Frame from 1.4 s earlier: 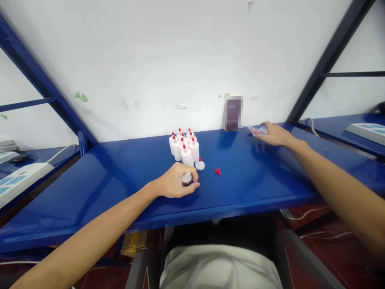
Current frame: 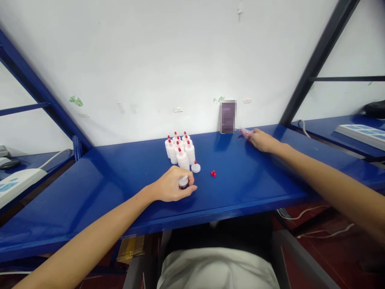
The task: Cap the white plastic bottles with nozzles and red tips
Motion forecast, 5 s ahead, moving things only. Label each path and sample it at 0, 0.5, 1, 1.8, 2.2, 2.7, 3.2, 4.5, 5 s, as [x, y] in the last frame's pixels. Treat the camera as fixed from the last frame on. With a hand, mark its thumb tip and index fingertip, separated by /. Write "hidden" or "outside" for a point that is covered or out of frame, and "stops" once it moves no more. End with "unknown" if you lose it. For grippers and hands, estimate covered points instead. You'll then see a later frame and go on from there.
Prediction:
clear plastic bag of red tips: [246, 134] [233, 138] [233, 138] [230, 134] [243, 137] [247, 142] stops
stack of white nozzle caps: [183, 182] [183, 179] [182, 180] [181, 182] hidden hidden hidden [183, 174] [180, 174]
small red tip: hidden [223, 153] [190, 175] hidden hidden hidden hidden hidden hidden
small red tip: hidden hidden hidden hidden hidden hidden hidden [200, 159] [185, 173]
left hand: [196, 188]/[190, 190] [195, 184]/[185, 192] [193, 180]/[185, 193] [190, 185]/[186, 195] [190, 181]/[186, 192] [191, 175]/[194, 179] [192, 179]/[190, 183] [193, 178]/[193, 172] [187, 173]/[193, 170]
right hand: [249, 139]/[247, 141] [226, 157]/[223, 156] [194, 183]/[189, 185] [223, 139]/[223, 133] [243, 143]/[245, 143] [188, 182]/[184, 180] [197, 158]/[198, 158] [203, 164]/[201, 164] [184, 177]/[183, 181]

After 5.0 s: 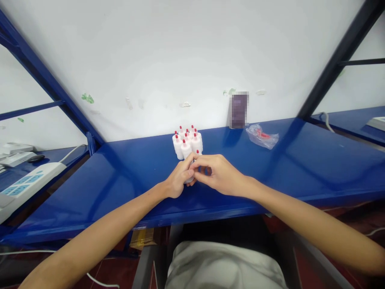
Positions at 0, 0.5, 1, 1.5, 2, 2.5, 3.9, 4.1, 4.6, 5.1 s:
stack of white nozzle caps: [189, 171] [185, 170] [175, 164] [191, 172] [190, 177] hidden hidden hidden hidden hidden
small red tip: [195, 170] [191, 162] [198, 147] [196, 149] [196, 149] [196, 149] hidden hidden hidden hidden
left hand: [196, 170]/[202, 167] [188, 161]/[191, 153] [185, 162]/[182, 163] [200, 169]/[201, 176] [198, 162]/[197, 178] [196, 169]/[202, 159] [188, 159]/[190, 167] [186, 157]/[191, 164] [186, 162]/[187, 160] [187, 167]/[188, 153]
right hand: [193, 174]/[192, 178] [194, 161]/[192, 164] [198, 149]/[199, 149] [221, 174]/[226, 171] [198, 169]/[196, 170] [192, 173]/[188, 175] [201, 144]/[196, 146] [201, 146]/[195, 145] [186, 169]/[185, 170] [186, 170]/[186, 168]

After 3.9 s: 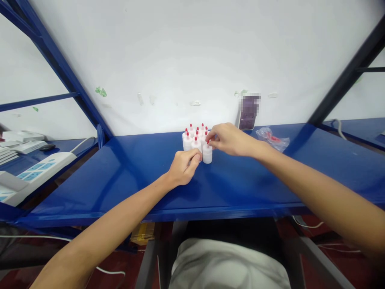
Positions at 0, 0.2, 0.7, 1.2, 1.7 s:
left hand: [200, 156]/[200, 164] [198, 153]/[201, 161] [198, 158]/[199, 157] [199, 163]/[200, 150] [175, 139]/[178, 142]
right hand: [212, 142]/[207, 144] [212, 144]/[206, 142] [198, 165]/[198, 166] [198, 166]/[199, 163] [212, 140]/[209, 134]

